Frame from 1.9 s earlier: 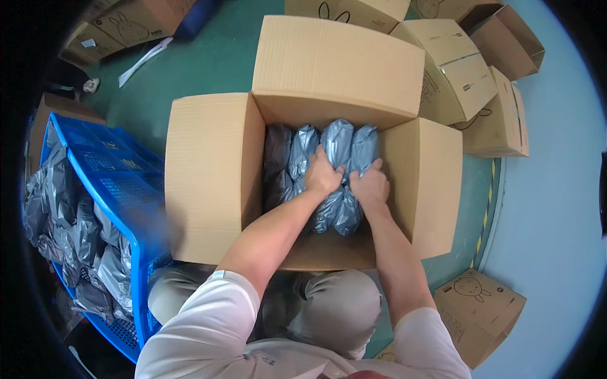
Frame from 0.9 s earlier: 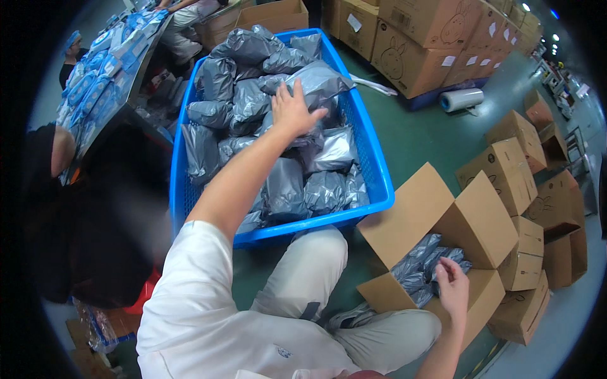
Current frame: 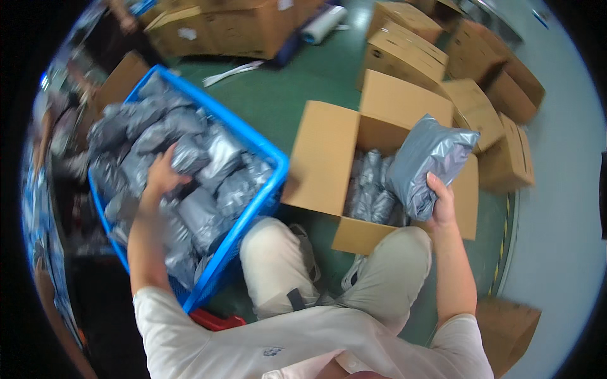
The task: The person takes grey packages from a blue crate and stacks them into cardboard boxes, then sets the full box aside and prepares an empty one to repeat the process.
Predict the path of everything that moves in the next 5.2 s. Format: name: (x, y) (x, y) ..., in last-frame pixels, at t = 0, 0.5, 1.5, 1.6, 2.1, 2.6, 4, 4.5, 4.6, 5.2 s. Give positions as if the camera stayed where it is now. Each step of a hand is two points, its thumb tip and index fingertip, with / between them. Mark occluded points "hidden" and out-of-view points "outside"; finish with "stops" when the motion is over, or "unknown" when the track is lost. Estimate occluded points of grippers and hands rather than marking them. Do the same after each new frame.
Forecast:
grey package: (427, 166) (400, 172) (387, 166) stops
grey package: (188, 156) (369, 150) (369, 163) stops
grey package: hidden hidden (175, 176) (174, 177) (304, 159) (445, 187) (413, 215) hidden hidden hidden
grey package: (203, 218) (203, 218) (203, 218) (203, 218) (203, 218) (186, 229) (397, 208) hidden hidden hidden
grey package: (220, 154) (220, 154) (220, 154) (220, 154) (220, 154) (220, 154) (220, 154) (220, 154) (217, 159) (277, 152)
left hand: (185, 179)/(174, 142) (375, 150)/(359, 141) (190, 176)/(161, 178) (175, 174)/(158, 189) (204, 173)/(191, 163) (190, 206)/(170, 197) (400, 209)/(385, 206) (211, 184)/(187, 166) (216, 184)/(190, 162) (239, 161)/(239, 129)
right hand: (431, 174)/(428, 160) (401, 175)/(396, 177) (375, 173)/(374, 167) (361, 181)/(359, 173) (341, 172)/(298, 158) (444, 194)/(443, 180) (405, 221)/(412, 221) (372, 197)/(375, 194) (359, 199)/(362, 194) (279, 174)/(276, 147)

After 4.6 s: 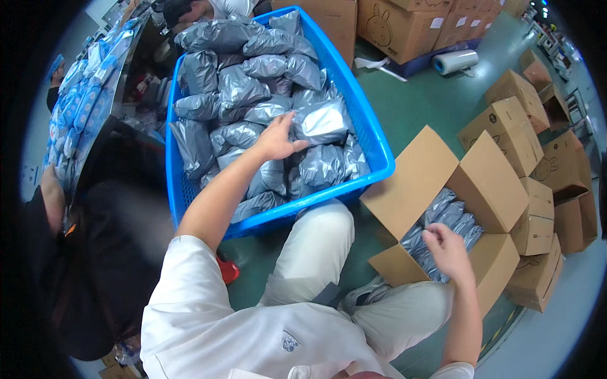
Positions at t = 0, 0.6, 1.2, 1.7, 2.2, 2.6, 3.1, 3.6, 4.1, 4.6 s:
grey package: (321, 122) (401, 156) (468, 262) (494, 282) (461, 253) (416, 243) (418, 239) (422, 244) stops
grey package: hidden hidden (243, 83) (214, 91) (439, 230) (405, 224) (403, 222) (412, 231) stops
left hand: (305, 144)/(290, 110) (374, 144)/(375, 113) (260, 90)/(233, 70) (185, 105)/(214, 88) (451, 226)/(442, 231) (401, 226)/(398, 222) (391, 231)/(390, 225) (379, 167)/(381, 154) (277, 196)/(279, 156) (254, 179)/(250, 143)
right hand: (427, 234)/(430, 231) (396, 176)/(393, 148) (482, 282)/(473, 256) (506, 301)/(506, 271) (468, 242)/(453, 243) (414, 233)/(422, 246) (401, 254)/(408, 245) (454, 273)/(451, 275) (465, 262)/(461, 261) (360, 241)/(371, 219)

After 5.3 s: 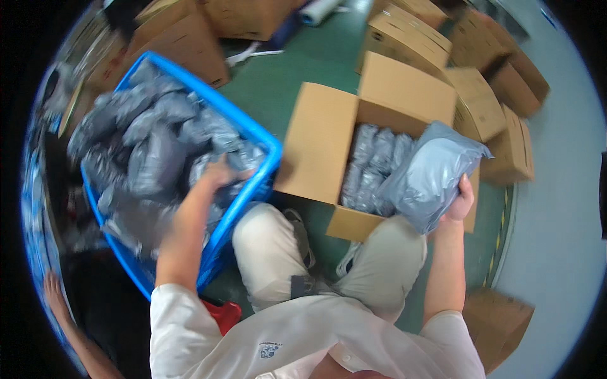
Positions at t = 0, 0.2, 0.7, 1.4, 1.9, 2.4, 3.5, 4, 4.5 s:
grey package: (434, 175) (478, 213) (444, 196) (432, 155) stops
grey package: (211, 172) (195, 164) (248, 138) (413, 148) stops
grey package: hidden hidden hidden hidden (193, 171) (238, 138) (409, 164) (397, 133) (382, 133)
grey package: hidden hidden hidden hidden hidden hidden (132, 183) (370, 125) (364, 130)
left hand: (257, 173)/(226, 154) (223, 183)/(214, 159) (222, 170)/(228, 136) (408, 164)/(397, 143) (264, 188)/(253, 168) (224, 154)/(217, 125) (128, 194)/(127, 182) (379, 135)/(357, 117) (379, 163)/(374, 144)
right hand: (467, 174)/(449, 156) (497, 216)/(488, 200) (453, 192)/(446, 185) (411, 182)/(421, 165) (382, 186)/(384, 171) (301, 183)/(297, 138) (415, 172)/(416, 157) (387, 148)/(412, 136) (377, 163)/(385, 147)

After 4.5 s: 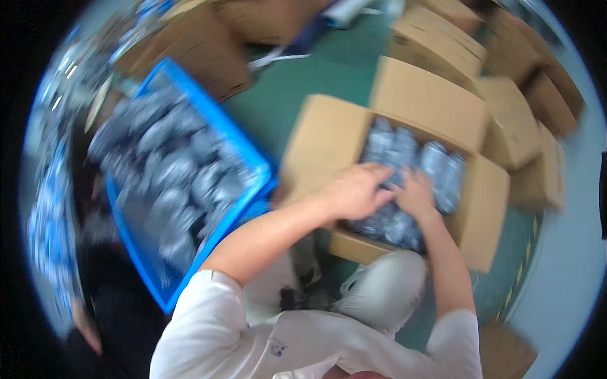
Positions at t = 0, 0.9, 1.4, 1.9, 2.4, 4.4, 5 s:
grey package: hidden (184, 159) (268, 210) (474, 253) (458, 246) hidden (441, 230)
grey package: hidden hidden hidden (210, 177) (181, 184) hidden (417, 220)
grey package: hidden hidden hidden hidden hidden (250, 166) (488, 237)
left hand: (386, 192)/(384, 169) (188, 170)/(182, 143) (189, 201)/(197, 154) (197, 193)/(187, 171) (143, 197)/(162, 161) (183, 163)/(215, 141) (201, 162)/(210, 172)
right hand: (394, 187)/(406, 168) (348, 250)/(354, 233) (311, 233)/(295, 198) (493, 279)/(484, 249) (462, 247)/(461, 238) (285, 195)/(285, 154) (501, 246)/(491, 232)

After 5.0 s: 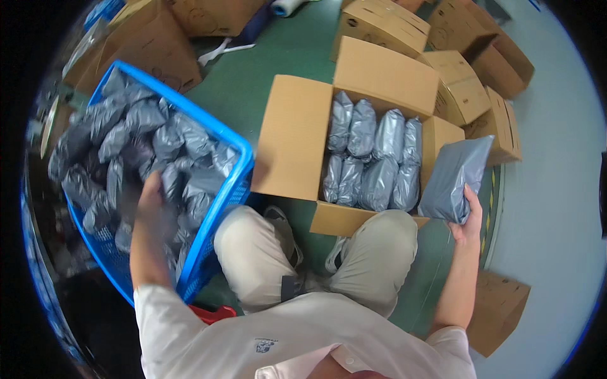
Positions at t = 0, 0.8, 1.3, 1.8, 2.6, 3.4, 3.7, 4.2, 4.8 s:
grey package: (455, 180) (360, 178) (359, 175) (363, 181) stops
grey package: (169, 185) (336, 165) (339, 164) (340, 175) stops
grey package: hidden hidden hidden hidden (146, 198) (430, 142) (418, 139) stops
grey package: hidden hidden hidden hidden hidden (147, 238) (235, 122) (383, 128) (386, 128)
left hand: (160, 164)/(170, 173) (336, 190)/(322, 162) (327, 193)/(323, 187) (284, 180)/(280, 165) (128, 197)/(127, 173) (143, 255)/(126, 223) (216, 169)/(192, 112) (377, 160)/(380, 127) (234, 140)/(235, 128)
right hand: (469, 186)/(456, 177) (361, 171)/(372, 185) (353, 200)/(367, 193) (372, 190)/(384, 190) (240, 233)/(228, 150) (421, 149)/(443, 134) (410, 144)/(427, 130) (410, 147)/(427, 133) (411, 156)/(419, 145)

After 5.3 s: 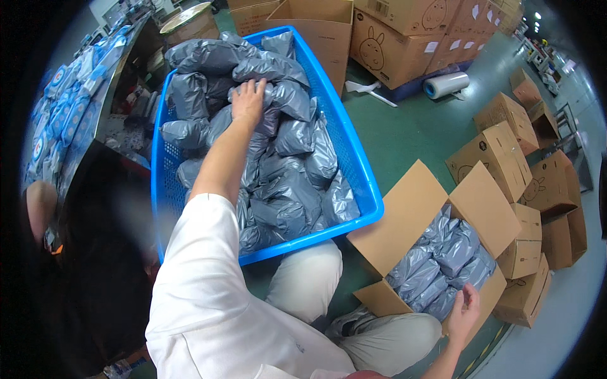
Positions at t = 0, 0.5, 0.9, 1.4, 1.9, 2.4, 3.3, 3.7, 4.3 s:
grey package: (252, 95) (337, 119) (475, 205) (446, 233) stops
grey package: hidden hidden (232, 120) (160, 161) (331, 222) (488, 302) (449, 309) stops
grey package: hidden hidden hidden hidden (263, 183) (306, 157) (429, 286) (432, 290) (432, 290)
left hand: (256, 101)/(262, 78) (310, 151)/(294, 118) (241, 136)/(233, 109) (196, 142)/(192, 127) (280, 249)/(280, 247) (291, 180)/(294, 140) (431, 294)/(432, 266) (433, 292)/(432, 270) (313, 136)/(290, 120)
right hand: (462, 294)/(466, 287) (410, 230)/(391, 194) (462, 213)/(488, 217) (441, 240)/(459, 229) (411, 241)/(351, 197) (481, 305)/(501, 297) (435, 305)/(456, 301) (440, 308)/(455, 304) (460, 330)/(466, 326)

